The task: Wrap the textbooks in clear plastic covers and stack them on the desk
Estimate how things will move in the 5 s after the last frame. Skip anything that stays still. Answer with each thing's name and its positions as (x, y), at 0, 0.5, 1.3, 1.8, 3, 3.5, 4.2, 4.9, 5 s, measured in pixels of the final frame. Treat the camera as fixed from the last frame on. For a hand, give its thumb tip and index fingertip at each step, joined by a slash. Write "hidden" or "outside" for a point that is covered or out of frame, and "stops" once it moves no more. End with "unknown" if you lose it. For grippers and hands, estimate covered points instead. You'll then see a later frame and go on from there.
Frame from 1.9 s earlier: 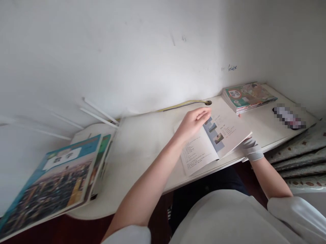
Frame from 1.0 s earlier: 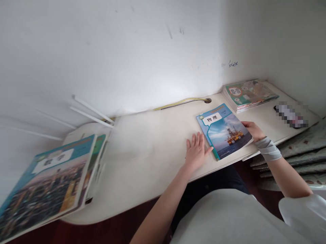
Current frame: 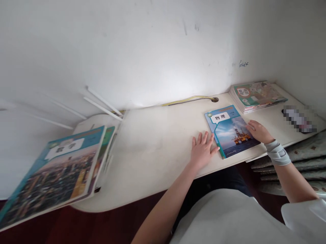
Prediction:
blue physics textbook: (232, 131) (232, 131) (229, 132) (226, 133) (222, 136) (222, 136) (220, 136) stops
right hand: (246, 127)/(245, 125) (243, 127)/(244, 125) (240, 130)/(232, 125) (210, 149)/(207, 136) (197, 142)/(194, 132) (200, 126)/(198, 116) (197, 125)/(197, 116) stops

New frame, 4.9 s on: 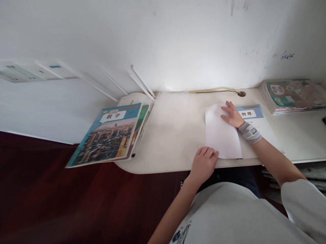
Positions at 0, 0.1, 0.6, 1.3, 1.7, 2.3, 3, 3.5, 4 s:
blue physics textbook: (240, 131) (240, 132) (239, 132) (239, 132) (237, 133) (236, 133) (236, 134) (238, 132) (249, 129)
clear plastic book cover: hidden hidden hidden hidden hidden hidden (201, 136) (201, 128) (247, 124)
left hand: (215, 157)/(218, 154) (217, 160)/(218, 157) (236, 161)/(241, 152) (231, 162)/(236, 156) (226, 160)/(230, 156) (230, 161)/(235, 155) (190, 144)/(185, 138) (190, 119)/(206, 118) (259, 123)/(255, 110)
right hand: (220, 116)/(221, 108) (220, 117)/(221, 108) (219, 119)/(219, 109) (218, 122)/(217, 111) (218, 120)/(219, 109) (214, 122)/(217, 109) (212, 127)/(213, 115) (231, 111)/(230, 106) (266, 118)/(248, 113)

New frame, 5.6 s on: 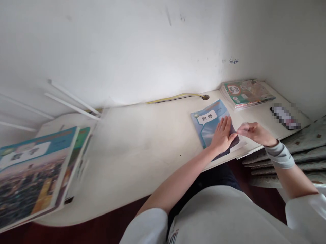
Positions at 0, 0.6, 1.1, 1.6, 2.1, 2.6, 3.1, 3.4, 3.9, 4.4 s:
blue physics textbook: (216, 128) (216, 129) (220, 134) (207, 145) (198, 142) (201, 141) (201, 141) (201, 140) (200, 139) (199, 143)
clear plastic book cover: (216, 128) (216, 129) (221, 134) (207, 143) (198, 140) (201, 140) (201, 139) (202, 139) (200, 138) (200, 142)
left hand: (237, 133)/(230, 119) (239, 135)/(231, 119) (209, 116)/(203, 105) (175, 150)/(173, 152) (200, 149)/(197, 136) (178, 139)/(170, 131) (172, 125)/(171, 128) (168, 124)/(169, 125) (194, 132)/(185, 122) (200, 139)/(191, 129)
right hand: (238, 133)/(239, 135) (238, 134)/(242, 137) (251, 140)/(254, 131) (228, 129)/(228, 121) (200, 139)/(196, 129) (214, 130)/(215, 120) (218, 117)/(221, 118) (218, 115)/(217, 113) (217, 115)/(214, 114) (207, 117)/(206, 111)

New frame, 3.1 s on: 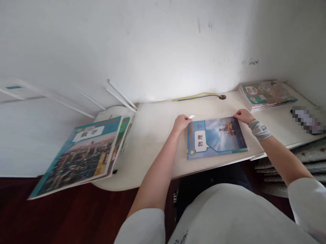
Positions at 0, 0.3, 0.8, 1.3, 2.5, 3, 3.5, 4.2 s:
left hand: (191, 120)/(189, 123) (188, 119)/(189, 120) (211, 127)/(203, 118) (216, 134)/(208, 125) (187, 129)/(181, 122) (183, 126)/(177, 120) (181, 127)/(185, 119) (188, 124)/(186, 125)
right hand: (234, 115)/(236, 117) (234, 113)/(232, 112) (233, 113)/(230, 112) (223, 115)/(222, 109) (232, 120)/(235, 116) (234, 117)/(235, 119) (232, 116)/(232, 117) (232, 116)/(232, 117)

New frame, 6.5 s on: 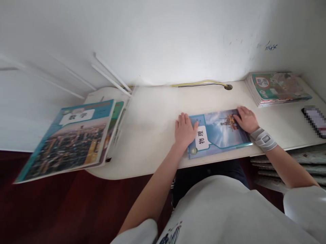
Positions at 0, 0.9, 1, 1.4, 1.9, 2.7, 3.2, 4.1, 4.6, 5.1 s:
left hand: (196, 122)/(186, 114) (187, 114)/(188, 114) (187, 114)/(188, 114) (211, 124)/(202, 112) (218, 133)/(209, 121) (196, 124)/(184, 117) (190, 116)/(183, 109) (190, 114)/(189, 119) (191, 118)/(190, 115) (212, 121)/(212, 117)
right hand: (234, 117)/(235, 110) (236, 108)/(234, 108) (236, 108)/(234, 109) (236, 108)/(234, 108) (236, 108)/(236, 102) unknown

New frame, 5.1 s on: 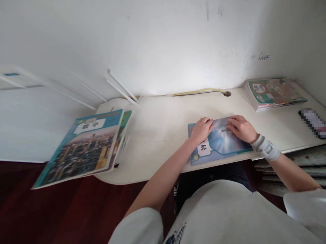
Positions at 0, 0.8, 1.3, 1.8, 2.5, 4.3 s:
blue physics textbook: (220, 140) (235, 153) (252, 124) (245, 122) (244, 127) (270, 91)
clear plastic book cover: (220, 140) (235, 153) (252, 124) (245, 122) (244, 127) (270, 91)
left hand: (213, 125)/(213, 121) (223, 135)/(223, 133) (219, 122)/(219, 120) (210, 132)/(211, 139) (211, 127)/(212, 128) (253, 99)/(251, 94)
right hand: (229, 125)/(227, 122) (249, 164)/(250, 164) (258, 139)/(259, 135) (269, 121)/(270, 117) (260, 140)/(260, 135) (279, 98)/(277, 104)

